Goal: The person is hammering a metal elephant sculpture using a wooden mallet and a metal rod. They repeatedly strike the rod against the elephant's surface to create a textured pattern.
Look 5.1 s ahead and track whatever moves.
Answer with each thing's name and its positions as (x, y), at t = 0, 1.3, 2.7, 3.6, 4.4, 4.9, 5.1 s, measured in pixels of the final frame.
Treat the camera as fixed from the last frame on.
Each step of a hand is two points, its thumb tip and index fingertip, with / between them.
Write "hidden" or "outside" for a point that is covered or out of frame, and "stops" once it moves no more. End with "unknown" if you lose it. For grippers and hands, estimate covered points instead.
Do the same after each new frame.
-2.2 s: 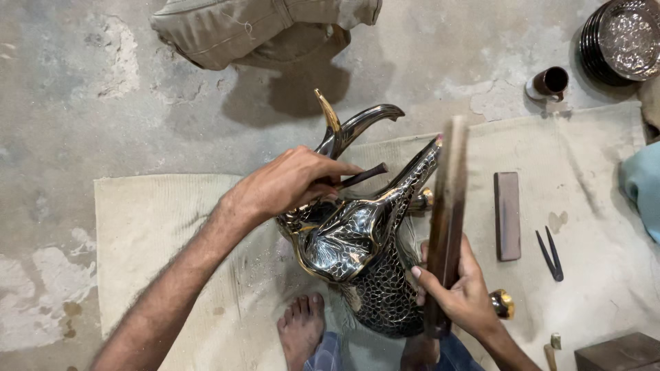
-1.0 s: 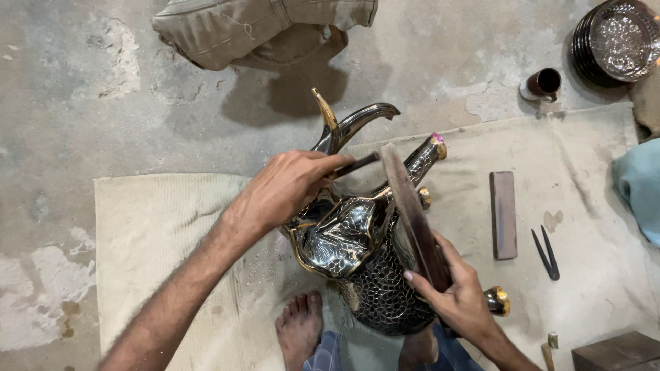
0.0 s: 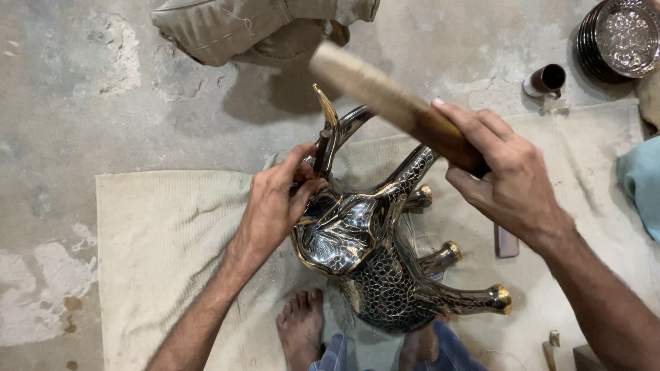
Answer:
long wooden mallet stick: (423, 122) (449, 186) (430, 170) (388, 159) (459, 200) (444, 210) (432, 210)
dark metal rod: (321, 157) (343, 176) (295, 180) (309, 187) (345, 169) (363, 180) (363, 184)
left hand: (321, 182)/(317, 147) (326, 195)/(343, 165) (306, 195)/(288, 166) (309, 200)/(301, 180) (336, 190)/(349, 153) (334, 188)/(365, 171) (331, 193)/(364, 175)
right hand: (450, 163)/(441, 103) (440, 235)/(463, 178) (442, 225)/(454, 167) (426, 180)/(414, 136) (425, 245)/(439, 207) (413, 258)/(432, 219) (409, 264)/(432, 218)

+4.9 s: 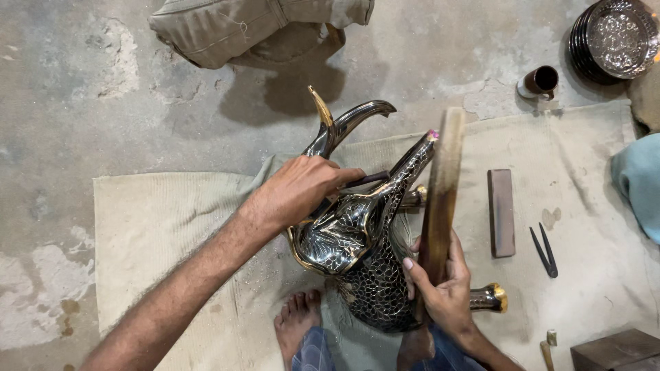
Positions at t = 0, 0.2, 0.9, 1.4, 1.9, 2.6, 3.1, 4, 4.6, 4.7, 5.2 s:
long wooden mallet stick: (439, 211) (428, 212) (431, 207) (426, 197) (387, 166) (364, 146) (425, 142) (423, 182) (434, 208) (423, 214) (434, 198)
dark metal rod: (360, 181) (360, 185) (354, 178) (327, 166) (305, 177) (318, 171) (335, 163) (343, 172) (359, 188) (361, 190) (364, 181)
left hand: (331, 190)/(362, 172) (328, 195)/(360, 176) (319, 184)/(350, 169) (319, 190)/(326, 157) (313, 188)/(302, 162) (315, 186)/(314, 166) (323, 187)/(329, 159) (326, 189)/(341, 164) (327, 194)/(360, 175) (332, 194)/(361, 181) (343, 190)/(367, 174)
right hand: (410, 259)/(427, 221) (406, 265)/(428, 220) (411, 251)/(429, 208) (419, 257)/(442, 201) (427, 209)/(429, 164) (415, 198)/(412, 142) (424, 203)/(441, 163) (418, 238)/(438, 191) (410, 255)/(432, 217) (401, 261)/(418, 227) (413, 258)/(445, 215)

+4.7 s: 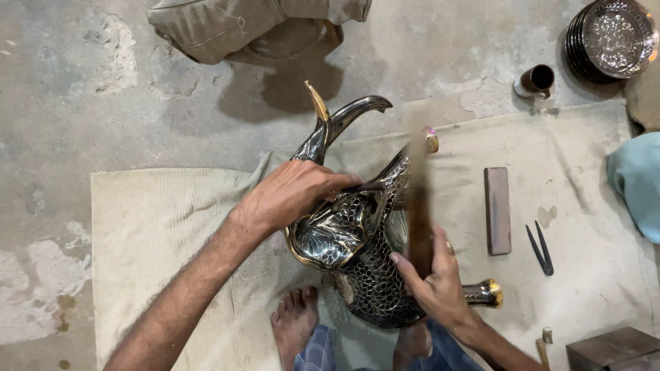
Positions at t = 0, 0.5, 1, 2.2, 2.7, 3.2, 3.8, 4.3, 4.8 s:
long wooden mallet stick: (420, 211) (430, 195) (405, 212) (401, 168) (389, 150) (350, 126) (369, 146) (421, 154) (439, 201)
dark metal rod: (358, 188) (360, 179) (362, 190) (338, 166) (298, 172) (296, 171) (312, 169) (335, 167) (352, 179)
left hand: (328, 193)/(357, 179) (339, 188)/(363, 172) (335, 192)/(366, 178) (321, 184)/(331, 159) (306, 180)/(294, 161) (306, 180)/(297, 168) (314, 179)/(312, 156) (326, 186)/(330, 160) (329, 192)/(353, 169)
right hand: (398, 259)/(414, 224) (409, 255)/(441, 212) (390, 263)/(405, 225) (433, 229)/(436, 176) (436, 194)/(427, 137) (408, 163)/(388, 103) (415, 160)/(392, 123) (429, 200)/(441, 143) (417, 243)/(436, 202)

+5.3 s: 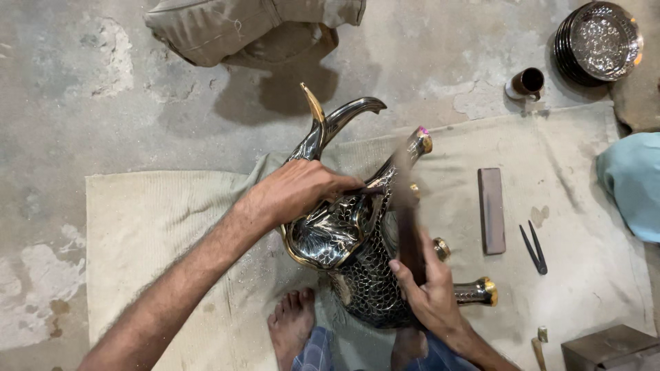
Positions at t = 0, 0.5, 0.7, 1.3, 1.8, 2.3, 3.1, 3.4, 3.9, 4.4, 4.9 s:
long wooden mallet stick: (408, 232) (401, 235) (398, 237) (416, 239) (427, 217) (416, 212) (436, 182) (399, 172) (387, 160) (395, 151) (386, 157)
dark metal rod: (358, 191) (365, 197) (365, 198) (363, 200) (359, 169) (361, 187) (356, 173) (350, 166) (337, 165) (325, 165) (327, 166)
left hand: (331, 192)/(364, 181) (342, 193)/(365, 187) (341, 195)/(364, 188) (328, 192)/(362, 190) (338, 182)/(362, 159) (339, 185)/(366, 174) (333, 178)/(353, 163) (320, 177)/(349, 154) (315, 183)/(333, 157) (322, 183)/(325, 156) (324, 179)/(327, 153)
right hand: (393, 264)/(409, 224) (386, 267)/(398, 234) (382, 269)/(387, 245) (396, 262)/(399, 248) (407, 262)/(418, 229) (397, 262)/(413, 226) (406, 231)/(422, 206) (414, 229)/(414, 184) (422, 213)/(420, 167) (432, 199)/(429, 142) (428, 191)/(414, 144)

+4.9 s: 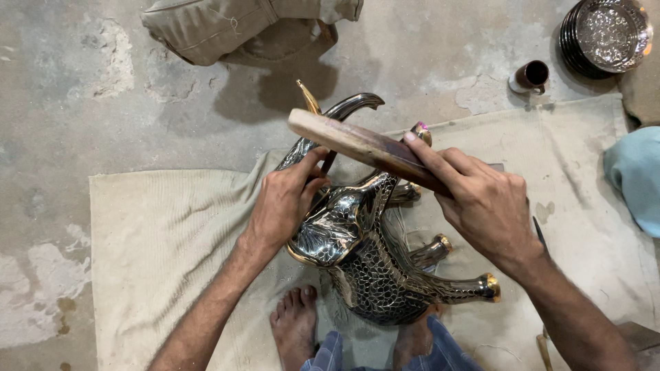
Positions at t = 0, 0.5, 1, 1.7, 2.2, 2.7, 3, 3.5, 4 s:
long wooden mallet stick: (387, 155) (435, 184) (426, 212) (412, 229) (410, 224) (423, 222) (441, 224) (429, 228) (433, 183)
dark metal rod: (327, 164) (347, 168) (360, 180) (364, 186) (361, 184) (363, 189) (363, 188) (360, 191) (277, 166)
left hand: (324, 177)/(327, 151) (332, 188)/(347, 158) (339, 187)/(366, 172) (338, 184)/(368, 176) (340, 188)/(368, 175) (335, 185)/(368, 178) (338, 184)/(367, 176) (333, 189)/(363, 178) (292, 187)/(270, 151)
right hand: (430, 188)/(415, 141) (432, 218)/(452, 171) (411, 263)/(425, 220) (400, 264)/(405, 238) (399, 263)/(408, 230) (407, 257)/(416, 230) (416, 254)/(423, 239) (404, 258)/(412, 240) (412, 233)/(420, 201)

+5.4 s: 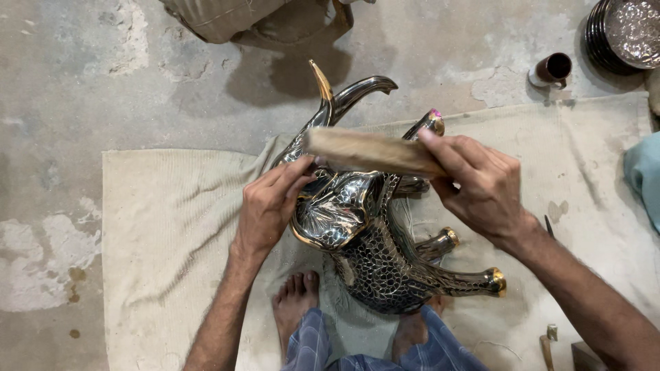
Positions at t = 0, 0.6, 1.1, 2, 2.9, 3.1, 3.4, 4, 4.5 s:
long wooden mallet stick: (402, 158) (420, 163) (416, 173) (430, 173) (418, 172) (412, 167) (416, 173) (430, 182) (404, 227)
dark metal rod: (313, 168) (300, 177) (300, 175) (302, 172) (307, 171) (308, 171) (313, 165) (335, 159) (352, 167)
left hand: (307, 181)/(311, 159) (306, 182)/(309, 162) (299, 184)/(300, 170) (305, 179)/(297, 162) (306, 178)/(303, 165) (307, 176)/(304, 163) (314, 173)/(316, 149) (323, 180)/(336, 149) (319, 180)/(354, 156)
right hand: (421, 164)/(421, 130) (439, 161)/(416, 141) (436, 161)/(409, 150) (444, 172)/(414, 150) (442, 168)/(405, 152) (439, 172)/(418, 146) (440, 178)/(417, 149) (420, 212)/(443, 165) (389, 254)/(408, 212)

